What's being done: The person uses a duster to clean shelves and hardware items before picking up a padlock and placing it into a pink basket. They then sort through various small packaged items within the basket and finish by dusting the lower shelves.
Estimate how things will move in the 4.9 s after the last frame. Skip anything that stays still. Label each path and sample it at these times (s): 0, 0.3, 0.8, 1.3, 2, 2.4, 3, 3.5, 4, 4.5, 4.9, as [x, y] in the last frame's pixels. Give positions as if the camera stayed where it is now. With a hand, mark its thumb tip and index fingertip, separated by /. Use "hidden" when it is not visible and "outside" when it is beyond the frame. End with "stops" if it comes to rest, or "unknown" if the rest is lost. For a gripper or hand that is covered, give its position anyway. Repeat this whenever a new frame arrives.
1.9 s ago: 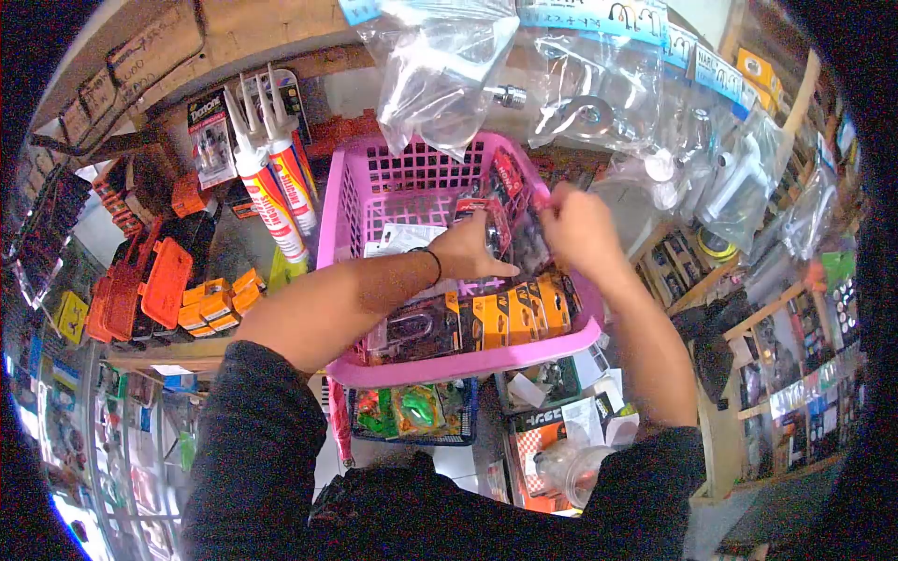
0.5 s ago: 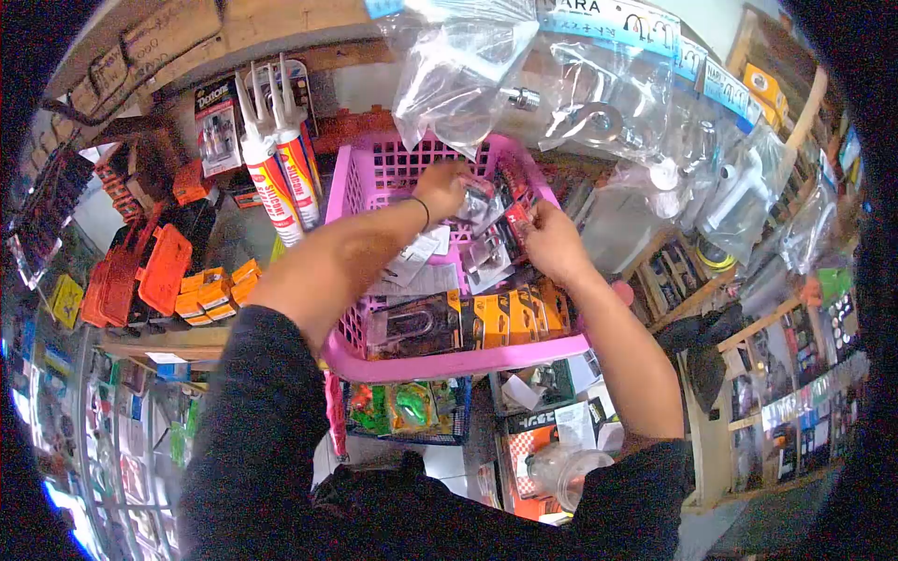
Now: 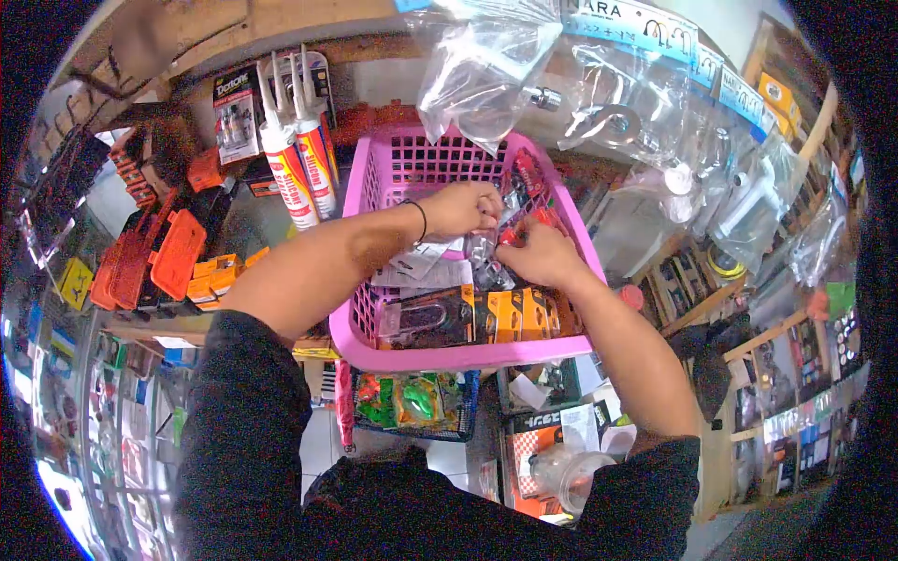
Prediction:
red and black carded padlock pack: [436, 231] [435, 231] [433, 231] [471, 228] [473, 235] [464, 239] hidden hidden hidden hidden hidden
red and black carded padlock pack: [421, 269] [421, 269] [421, 269] [421, 269] [421, 269] [425, 258] [446, 238] [466, 237] [479, 250] [487, 247] [489, 247]
red and black carded padlock pack: hidden hidden hidden hidden hidden hidden [399, 267] [401, 253] [403, 238] [406, 222] [448, 183]
left hand: [491, 224]/[497, 216] [481, 227]/[496, 215] [421, 244]/[411, 241] [491, 212]/[479, 226] [426, 281]/[423, 251] [389, 259]/[403, 251] [435, 222]/[445, 215] [469, 236]/[475, 202] [403, 278]/[402, 269] [391, 211]/[390, 208] [413, 184]/[429, 178]
right hand: [501, 248]/[524, 238] [498, 241]/[521, 246] [519, 242]/[529, 246] [511, 232]/[526, 242] [503, 230]/[519, 240] [484, 214]/[522, 226] [482, 227]/[506, 210] [481, 227]/[489, 236] [492, 244]/[500, 255] [505, 247]/[517, 248] [506, 244]/[517, 250]

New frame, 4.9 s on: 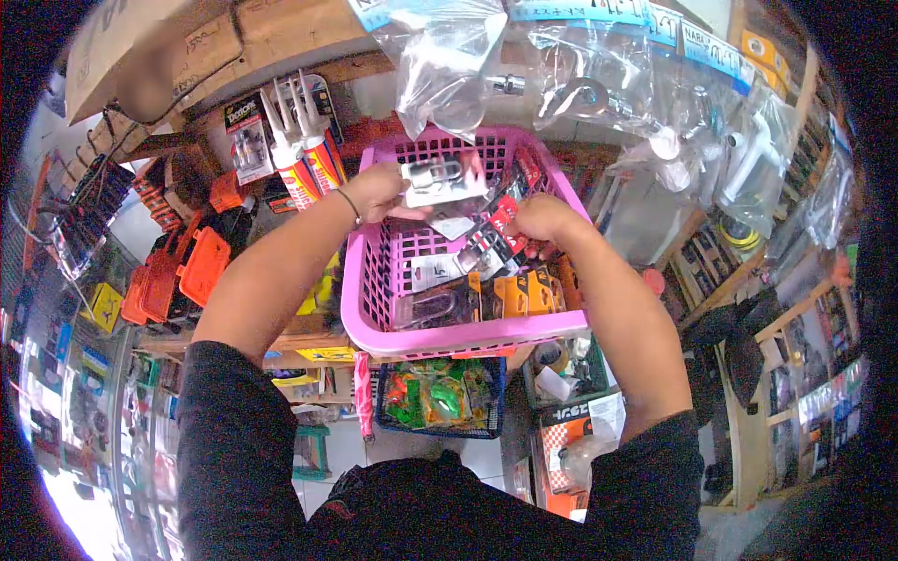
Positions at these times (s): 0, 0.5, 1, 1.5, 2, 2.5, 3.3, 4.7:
red and black carded padlock pack: [443, 178] [486, 238] [494, 233] [495, 236] hidden hidden hidden hidden
red and black carded padlock pack: [435, 269] [439, 269] [442, 268] [422, 262] [462, 253] [458, 249] [458, 248] [446, 258]
left hand: [413, 184]/[428, 177] [470, 283]/[460, 261] [434, 270]/[428, 266] [436, 242]/[434, 240] [481, 224]/[485, 236] [424, 227]/[434, 217] [434, 228]/[426, 220] [444, 231]/[454, 232]
right hand: [507, 231]/[519, 236] [505, 231]/[514, 240] [502, 225]/[526, 230] [501, 224]/[523, 240] [491, 259]/[523, 249] [482, 227]/[512, 233] [497, 229]/[523, 226] [472, 242]/[492, 234]

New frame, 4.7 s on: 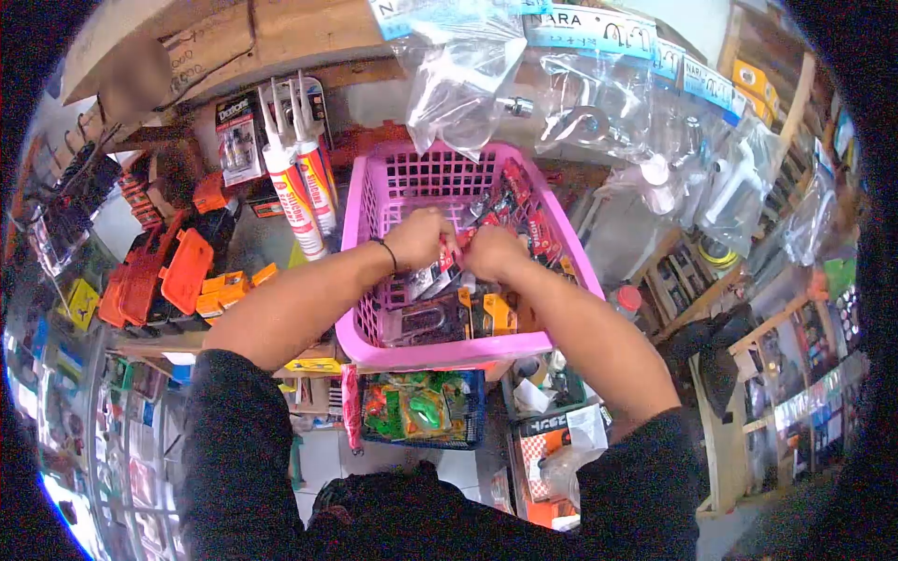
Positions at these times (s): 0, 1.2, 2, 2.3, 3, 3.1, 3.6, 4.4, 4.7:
red and black carded padlock pack: [446, 252] [495, 260] [493, 250] [477, 246] [469, 242] [463, 245] [463, 254] [465, 264] [439, 274]
red and black carded padlock pack: hidden [545, 234] [539, 221] [517, 224] [494, 222] [483, 229] [479, 254] hidden hidden
left hand: [435, 245]/[445, 247] [492, 285]/[482, 222] [497, 280]/[487, 230] [485, 272]/[479, 225] [470, 271]/[472, 228] [464, 264]/[465, 221] [457, 297]/[480, 217] [473, 288]/[480, 257] [467, 216]/[461, 245]
right hand: [462, 257]/[481, 250] [564, 196]/[572, 212] [567, 192]/[575, 208] [546, 198]/[552, 211] [490, 239]/[502, 239] [487, 239]/[497, 239] [499, 254]/[502, 249] [507, 266]/[516, 257] [518, 212]/[528, 216]

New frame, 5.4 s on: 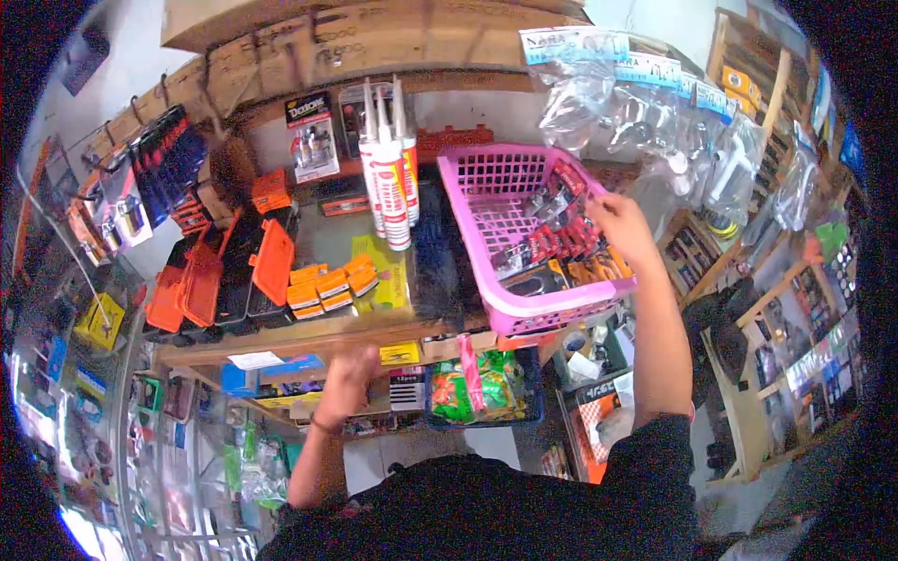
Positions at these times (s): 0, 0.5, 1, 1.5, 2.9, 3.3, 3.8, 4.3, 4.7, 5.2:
black feather duster with pink handle: [443, 269] [443, 269] [443, 269] [443, 269] [423, 485] [443, 465] [467, 453] [548, 393] [544, 393] [518, 388]
green and yellow plastic packet: [491, 390] [491, 390] [491, 390] [491, 390] [491, 390] [491, 390] [491, 390] [483, 391] [480, 389] [452, 430]
left hand: [371, 356]/[378, 364] [355, 504]/[357, 498] [357, 468]/[366, 466] [409, 481]/[395, 474] [435, 494]/[436, 482] [385, 493]/[403, 485] [434, 456]/[435, 452] [478, 411]/[459, 406] [477, 402]/[477, 392] [421, 434]/[434, 419]
right hand: [590, 205]/[591, 215] [542, 407]/[542, 413] [447, 438]/[455, 439] [407, 410]/[411, 409] [467, 500]/[470, 490] [466, 494]/[472, 490] [496, 486]/[500, 475] [536, 437]/[542, 442] [530, 439]/[539, 446] [492, 454]/[491, 442]

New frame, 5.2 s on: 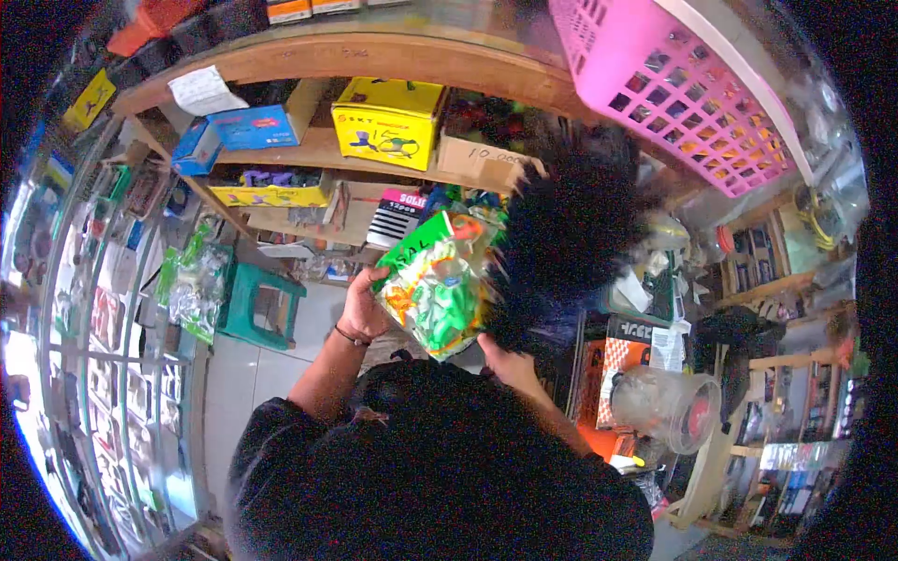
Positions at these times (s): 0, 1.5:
black feather duster with pink handle: [558, 259] [433, 292]
green and yellow plastic packet: [435, 285] [369, 296]
left hand: [384, 266]/[415, 252] [349, 265]/[383, 255]
right hand: [478, 349]/[483, 330] [472, 369]/[481, 373]

